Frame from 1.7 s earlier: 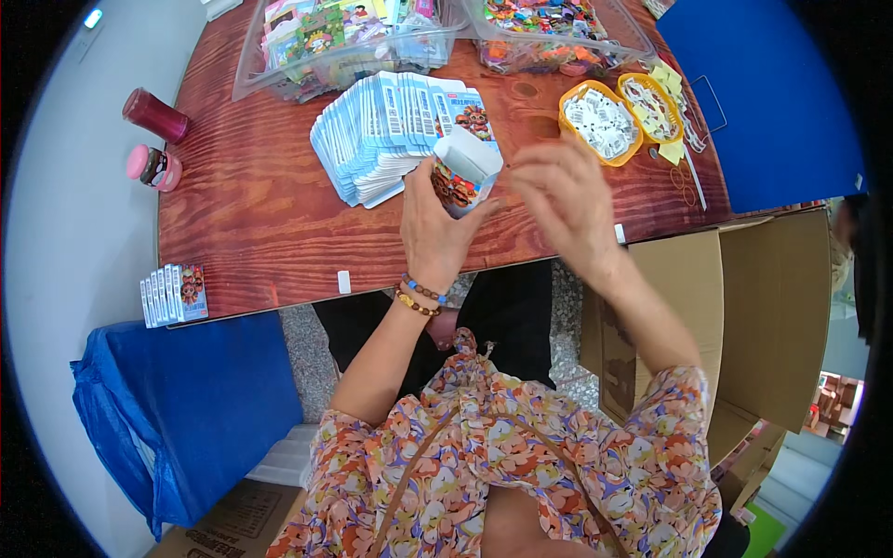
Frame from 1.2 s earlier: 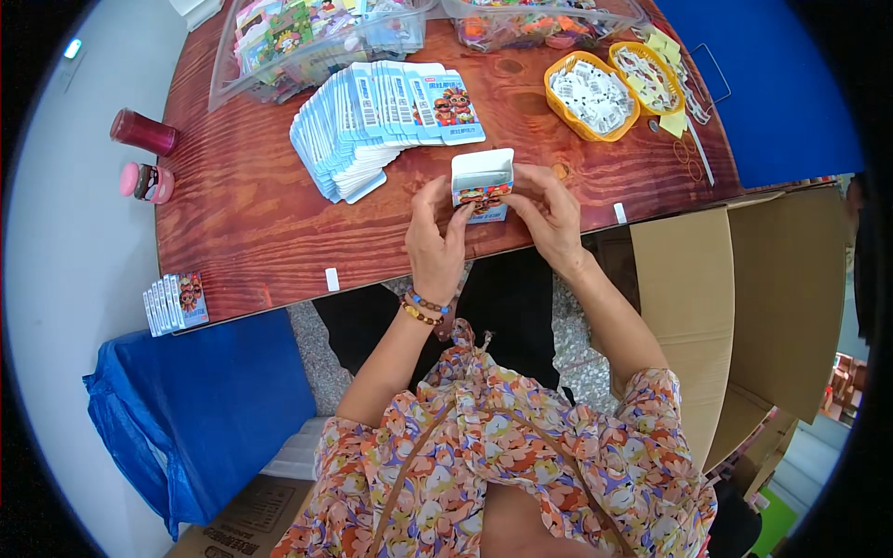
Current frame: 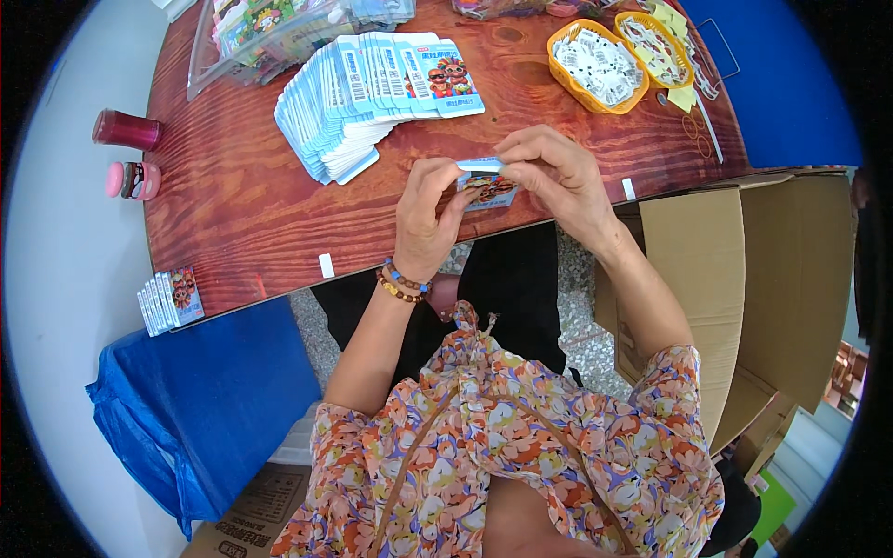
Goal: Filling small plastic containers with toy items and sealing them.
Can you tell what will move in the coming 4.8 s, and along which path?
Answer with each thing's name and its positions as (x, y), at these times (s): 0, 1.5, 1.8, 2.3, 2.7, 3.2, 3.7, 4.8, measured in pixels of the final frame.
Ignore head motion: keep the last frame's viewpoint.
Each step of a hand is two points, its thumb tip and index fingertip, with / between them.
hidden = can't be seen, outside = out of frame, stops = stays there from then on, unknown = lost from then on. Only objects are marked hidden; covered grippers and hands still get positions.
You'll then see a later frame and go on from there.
small blue cartoon carton: (486, 184) (486, 181) (479, 177) (259, 251) (200, 278) (192, 292) stops
small blue cartoon carton: (449, 78) (449, 78) (449, 78) (449, 78) (449, 78) (451, 81) (458, 170) (491, 196)
left hand: (466, 193)/(463, 166) (467, 187)/(470, 148) (464, 181)/(467, 152) (255, 252)/(238, 229) (189, 273)/(174, 254) (230, 257)/(201, 241) (443, 173)/(443, 147) (485, 207)/(450, 154)
right hand: (515, 171)/(503, 157) (519, 174)/(504, 150) (511, 172)/(499, 156) (469, 183)/(452, 170) (480, 183)/(464, 173) (470, 123)/(456, 94) (508, 193)/(502, 169) (515, 184)/(512, 145)

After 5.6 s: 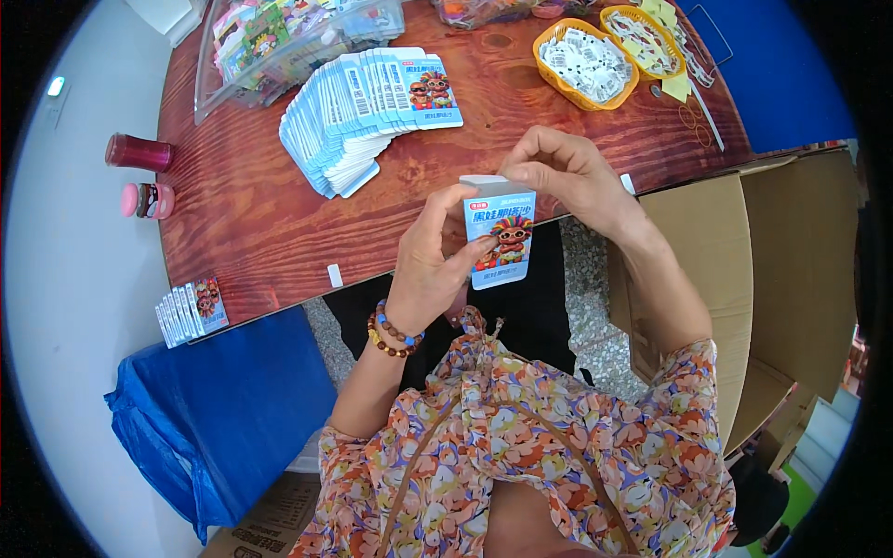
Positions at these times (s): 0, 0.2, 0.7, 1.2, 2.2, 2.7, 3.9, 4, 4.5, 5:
small blue cartoon carton: (500, 234) (497, 242) (500, 243) (500, 236) (398, 203) (374, 198) (439, 117) (434, 109) (495, 199) (494, 216)
left hand: (492, 242)/(473, 193) (491, 246)/(466, 194) (493, 244)/(460, 187) (496, 236)/(473, 179) (447, 222)/(386, 178) (419, 221)/(365, 183) (456, 149)/(394, 93) (457, 148)/(394, 92) (506, 233)/(453, 164) (504, 253)/(464, 182)
right hand: (515, 170)/(508, 173) (516, 189)/(501, 184) (528, 198)/(506, 185) (526, 208)/(506, 172) (433, 137)/(433, 138) (374, 15)/(360, 4) (488, 96)/(466, 66) (485, 83)/(471, 56) outside outside

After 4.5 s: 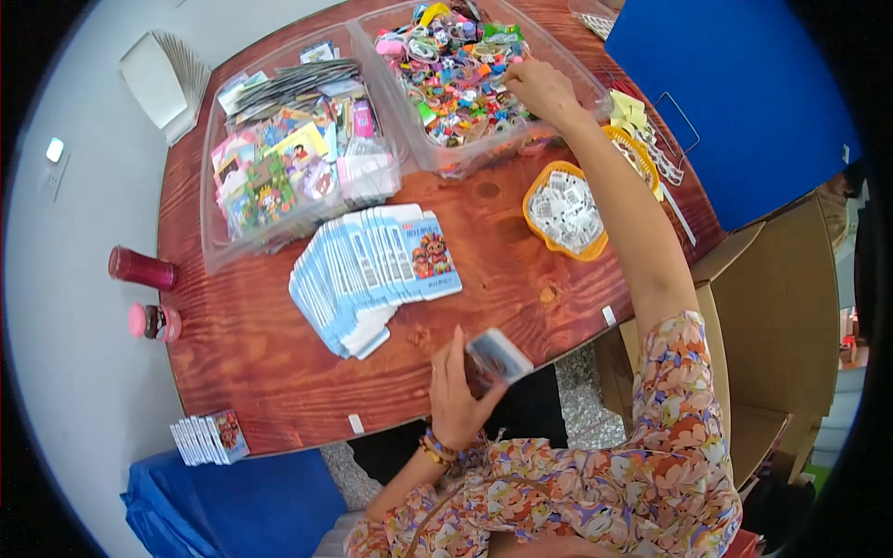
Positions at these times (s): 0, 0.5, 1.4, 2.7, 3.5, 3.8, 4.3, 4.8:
small blue cartoon carton: (497, 360) (498, 375) (472, 312) (481, 310) (484, 323) (518, 311) (510, 280) (502, 281)
left hand: (505, 377)/(457, 326) (504, 390)/(467, 338) (485, 339)/(438, 290) (503, 343)/(447, 296) (506, 347)/(471, 301) (529, 340)/(494, 288) (522, 306)/(490, 258) (518, 313)/(479, 264)
right hand: (510, 87)/(512, 79) (515, 72)/(516, 74) (526, 69)/(520, 75) (573, 202)/(571, 188) (556, 194)/(555, 194) (576, 178)/(573, 176) (569, 236)/(566, 239) (579, 187)/(579, 186)

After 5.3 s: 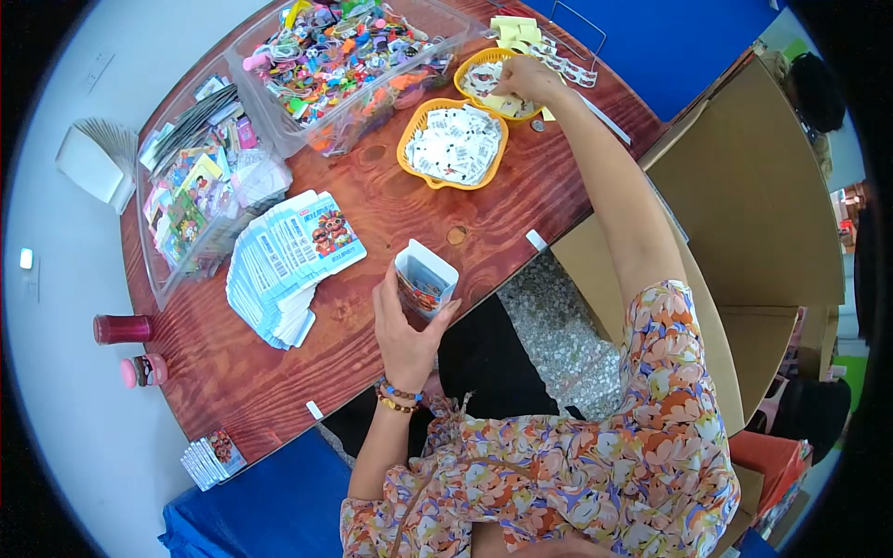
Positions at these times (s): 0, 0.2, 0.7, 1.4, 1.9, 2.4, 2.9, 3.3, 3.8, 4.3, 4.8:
small blue cartoon carton: (424, 282) (424, 283) (396, 262) (370, 305) (382, 334) (379, 338) (380, 336) (375, 338) (371, 339) (378, 334) (351, 365)
yellow paper slip: (500, 102) (503, 91) (445, 166) hidden hidden hidden hidden hidden hidden hidden hidden
left hand: (454, 305)/(397, 265) (452, 305)/(395, 264) (432, 272)/(371, 236) (427, 290)/(362, 281) (394, 322)/(376, 312) (393, 314)/(386, 301) (399, 314)/(370, 301) (399, 313)/(368, 299) (394, 311)/(370, 290) (397, 311)/(379, 295) (375, 329)/(360, 318)
right hand: (493, 97)/(502, 88) (501, 87)/(507, 83) (451, 139)/(453, 144) (419, 291)/(406, 256) (433, 295)/(414, 284) (423, 297)/(406, 284) (416, 292)/(397, 283) (429, 299)/(397, 291) (424, 297)/(393, 286) (429, 291)/(403, 280) (406, 299)/(384, 295)

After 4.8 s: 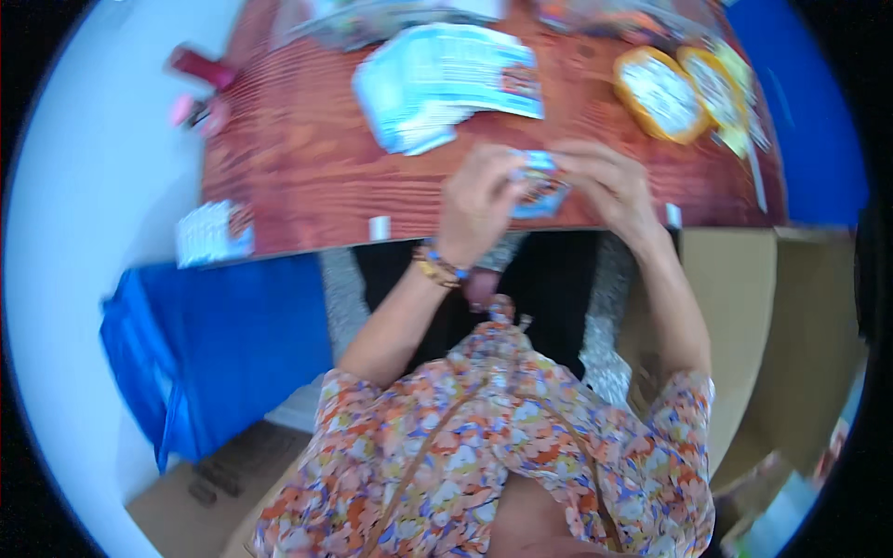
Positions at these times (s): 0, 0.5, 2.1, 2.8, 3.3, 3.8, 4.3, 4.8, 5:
small blue cartoon carton: (536, 186) (262, 217) (253, 223) stops
small blue cartoon carton: (519, 82) (519, 82) (555, 172) (551, 178) (567, 215) (567, 230) (568, 234) stops
left hand: (526, 184)/(525, 163) (259, 210)/(251, 194) (556, 209)/(526, 125) (555, 191)/(531, 134) (560, 223)/(558, 167) (557, 231)/(556, 181) (558, 234)/(547, 169) (557, 232)/(562, 170) (563, 233)/(565, 175)
right hand: (571, 180)/(558, 161) (538, 188)/(526, 177) (578, 140)/(571, 145) (581, 170)/(586, 137) (601, 199)/(596, 175) (610, 165)/(595, 173) (602, 197)/(584, 178) (606, 209)/(589, 174) (606, 208)/(593, 175)

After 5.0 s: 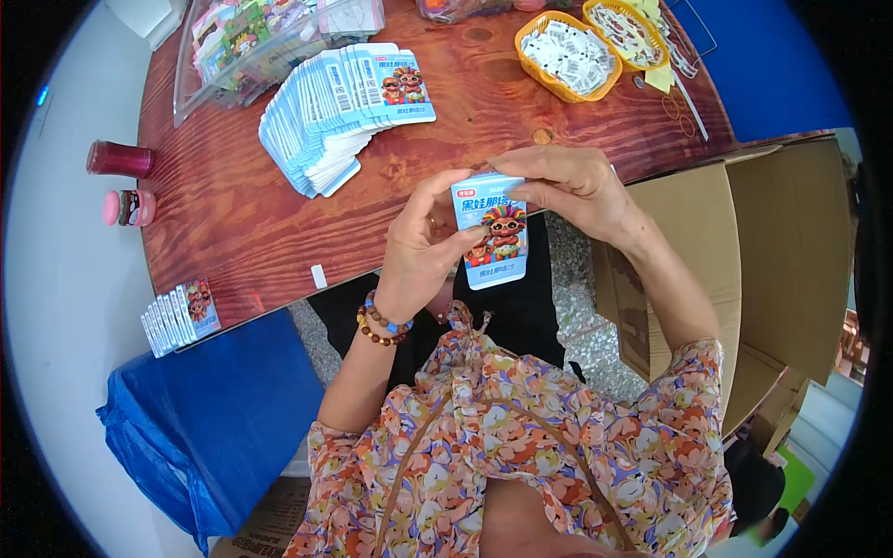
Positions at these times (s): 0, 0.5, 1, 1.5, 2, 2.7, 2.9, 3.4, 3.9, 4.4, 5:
small blue cartoon carton: (493, 230) (505, 234) (524, 231) (502, 246) (452, 167) (394, 194) (391, 202) (379, 180) (383, 117) (436, 107) (438, 109)
pink and white card packet: hidden hidden hidden hidden hidden (337, 15) (337, 15) (352, 7) (383, 11) (442, 87) (440, 96)
left hand: (483, 231)/(468, 172) (498, 236)/(481, 174) (498, 224)/(492, 180) (480, 226)/(482, 181) (490, 210)/(434, 124) (416, 225)/(357, 167) (414, 230)/(353, 176) (403, 211)/(345, 163) (406, 147)/(340, 103) (447, 150)/(391, 79) (454, 147)/(402, 82)
right hand: (520, 192)/(497, 162) (531, 194)/(512, 173) (549, 198)/(531, 178) (520, 214)/(503, 194) (487, 155)/(465, 153) (432, 96)/(425, 101) outside (350, 8)/outside outside (488, 81)/(483, 59) (464, 120)/(437, 80)

